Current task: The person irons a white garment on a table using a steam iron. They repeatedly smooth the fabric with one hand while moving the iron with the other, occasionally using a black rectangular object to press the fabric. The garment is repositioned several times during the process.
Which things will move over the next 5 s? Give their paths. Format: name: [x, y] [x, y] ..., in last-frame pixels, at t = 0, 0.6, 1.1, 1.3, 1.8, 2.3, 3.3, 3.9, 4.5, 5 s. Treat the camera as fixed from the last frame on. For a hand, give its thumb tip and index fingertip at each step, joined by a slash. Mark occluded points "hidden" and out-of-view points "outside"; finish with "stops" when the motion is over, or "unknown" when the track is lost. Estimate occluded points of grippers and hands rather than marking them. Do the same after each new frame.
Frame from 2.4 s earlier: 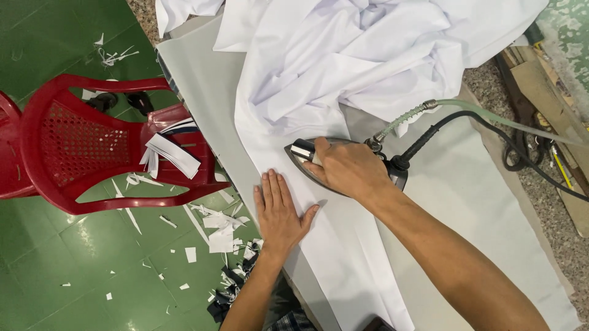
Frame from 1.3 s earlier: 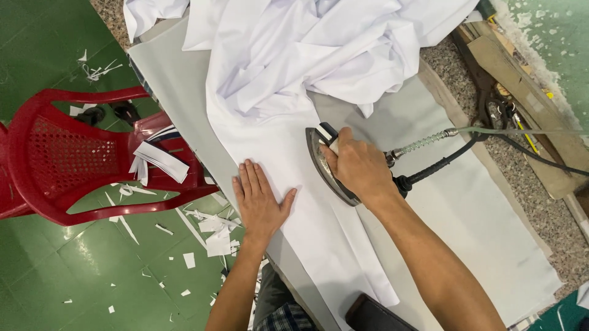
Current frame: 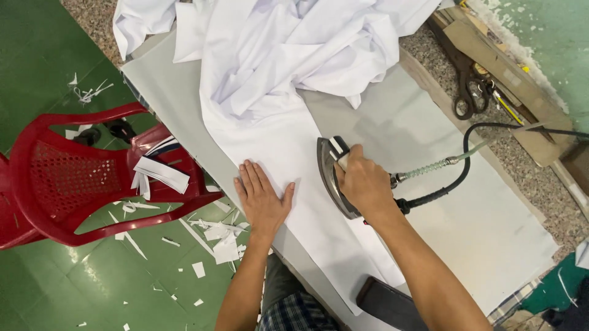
steam iron: [352, 180] [376, 209] [375, 207] [372, 202] [361, 179] [347, 154] [338, 144] [341, 146] [338, 145] [344, 157]
black rectangular block: [391, 306] [391, 306] [391, 306] [391, 306] [391, 306] [391, 306] [402, 311] [373, 277] [248, 168] [243, 170]
left hand: [294, 183]/[255, 163] [292, 182]/[256, 162] [306, 162]/[292, 134] [309, 148]/[306, 118] [304, 139]/[308, 109] [301, 143]/[306, 109] [391, 325]/[402, 287] [356, 299]/[364, 267] [254, 185]/[237, 168] [293, 182]/[281, 158]
right hand: [338, 167]/[353, 166] [361, 199]/[374, 195] [357, 195]/[370, 178] [350, 191]/[367, 181] [336, 172]/[357, 167] [326, 142]/[348, 142] [319, 120]/[341, 122] [320, 121]/[342, 123] [317, 121]/[337, 123] [324, 138]/[343, 137]

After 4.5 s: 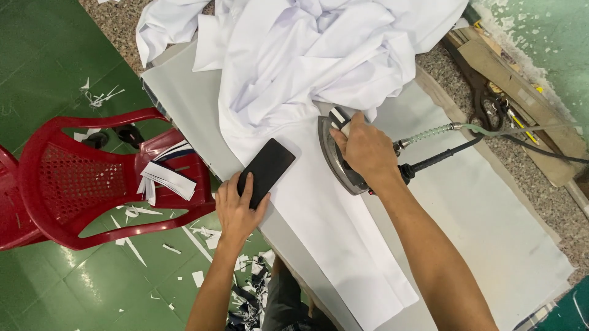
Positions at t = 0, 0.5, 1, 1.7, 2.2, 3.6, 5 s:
steam iron: [355, 154] [360, 167] [386, 215] [374, 190] [356, 155] [377, 215] [383, 225]
black rectangular block: [260, 175] [256, 176] [256, 176] [256, 176] [260, 170] [294, 167] [294, 167]
left hand: [267, 191]/[251, 174] [308, 190]/[297, 166] [340, 171]/[336, 145] [334, 164]/[335, 140] [282, 180]/[265, 146] [349, 264]/[345, 247] [429, 322]/[413, 291]
right hand: [335, 130]/[355, 132] [340, 147]/[359, 147] [367, 201]/[383, 199] [362, 180]/[372, 178] [341, 145]/[354, 144] [353, 201]/[368, 200] [358, 208]/[373, 203]

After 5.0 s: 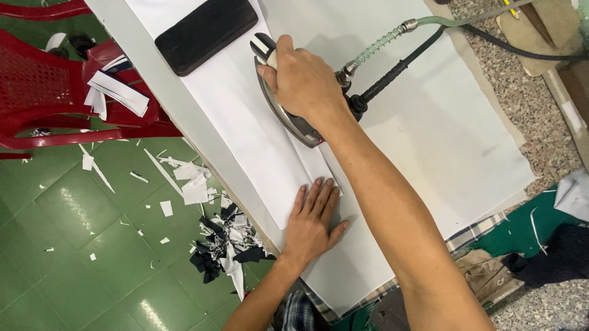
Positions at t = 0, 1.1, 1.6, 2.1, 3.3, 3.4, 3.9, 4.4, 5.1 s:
steam iron: [298, 95] [308, 147] [320, 175] [330, 195] [326, 187] [326, 186] [327, 183] [310, 154] [299, 133]
left hand: [349, 219]/[337, 187] [347, 235]/[344, 207] [299, 245]/[289, 217] [294, 245]/[290, 216] [294, 197]/[269, 160] [296, 196]/[270, 159] [300, 204]/[272, 160] [301, 209]/[268, 161] [299, 208]/[267, 160]
right hand: [262, 64]/[286, 64] [279, 119]/[302, 121] [293, 150]/[316, 153] [306, 177]/[330, 179] [301, 163]/[323, 164] [300, 162]/[323, 164] [304, 170]/[323, 156] [290, 139]/[309, 134] [279, 110]/[297, 109]

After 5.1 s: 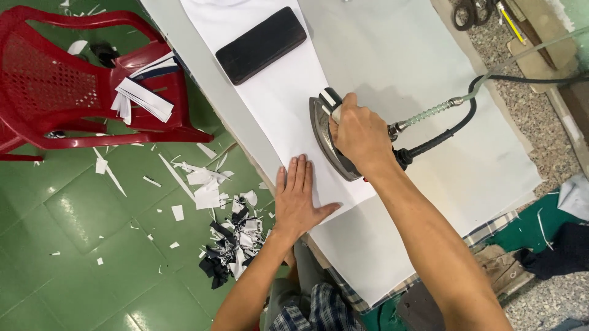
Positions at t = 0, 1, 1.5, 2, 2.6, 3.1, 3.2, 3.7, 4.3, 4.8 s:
steam iron: [350, 138] [379, 186] [363, 160] [376, 185] [389, 196] [388, 188] [387, 186] [386, 190] [383, 190] [380, 189]
black rectangular block: [260, 45] [260, 45] [260, 45] [260, 45] [260, 45] [261, 37] [263, 38] [269, 38] stops
left hand: [341, 206]/[310, 163] [341, 207]/[311, 163] [340, 206]/[311, 162] [339, 207]/[310, 162] [337, 203]/[310, 163] [280, 69]/[264, 21] [280, 64]/[269, 13] [278, 63]/[270, 19] [273, 57]/[268, 20] [274, 55]/[269, 19]
right hand: [334, 118]/[348, 117] [358, 169]/[375, 171] [340, 140]/[363, 143] [355, 162]/[377, 166] [366, 179]/[385, 178] [363, 174]/[386, 166] [364, 173]/[385, 164] [366, 177]/[384, 169] stops

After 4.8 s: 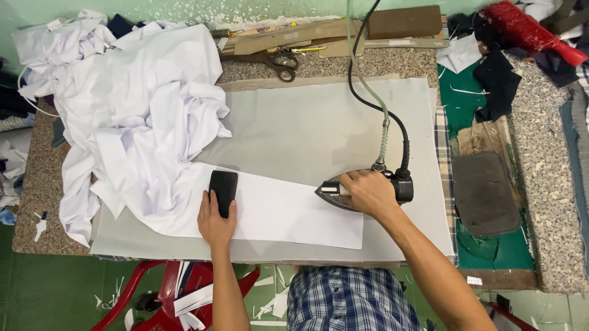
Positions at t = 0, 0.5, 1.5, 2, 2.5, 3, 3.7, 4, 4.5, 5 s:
steam iron: [362, 191] [363, 190] [355, 182] [351, 182] [339, 177] [334, 175] [349, 182] stops
black rectangular block: [222, 196] [222, 197] [270, 120] [270, 120] [270, 120] [273, 120] [299, 230] [419, 238] [423, 223] [419, 214]
left hand: [233, 201]/[212, 190] [232, 202]/[212, 191] [277, 176]/[265, 163] [274, 190]/[262, 172] [273, 191]/[261, 173] [277, 137]/[289, 110] [315, 232]/[285, 223] [441, 251]/[419, 220] [438, 239]/[431, 212] [457, 233]/[439, 211]
right hand: [347, 196]/[347, 182] [348, 197]/[349, 183] [339, 196]/[335, 177] [338, 193]/[333, 174] [325, 190]/[324, 170] [319, 188]/[318, 171] [326, 187]/[323, 171] [326, 186]/[321, 170] [324, 189]/[333, 177] [323, 190]/[336, 178]

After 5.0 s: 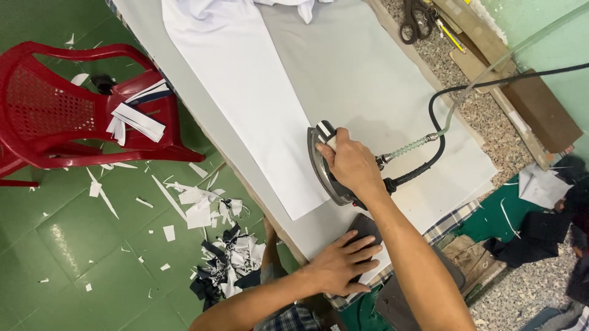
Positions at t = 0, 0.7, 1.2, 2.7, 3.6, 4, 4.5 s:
steam iron: [343, 166] [337, 155] [323, 126] [314, 100] [308, 82] [299, 66] [293, 55]
black rectangular block: [361, 248] [358, 247] [351, 215] [329, 157] stops
left hand: [369, 291]/[376, 263] [373, 264]/[382, 269] [348, 240]/[384, 232] [274, 133]/[273, 121] [266, 49]/[271, 29] [263, 48]/[267, 25] [262, 45]/[265, 23]
right hand: [320, 144]/[340, 149] [314, 134]/[336, 141] [301, 108]/[322, 114] [295, 84]/[313, 81] [293, 76]/[309, 77] [283, 58]/[301, 57] [273, 39]/[294, 45]

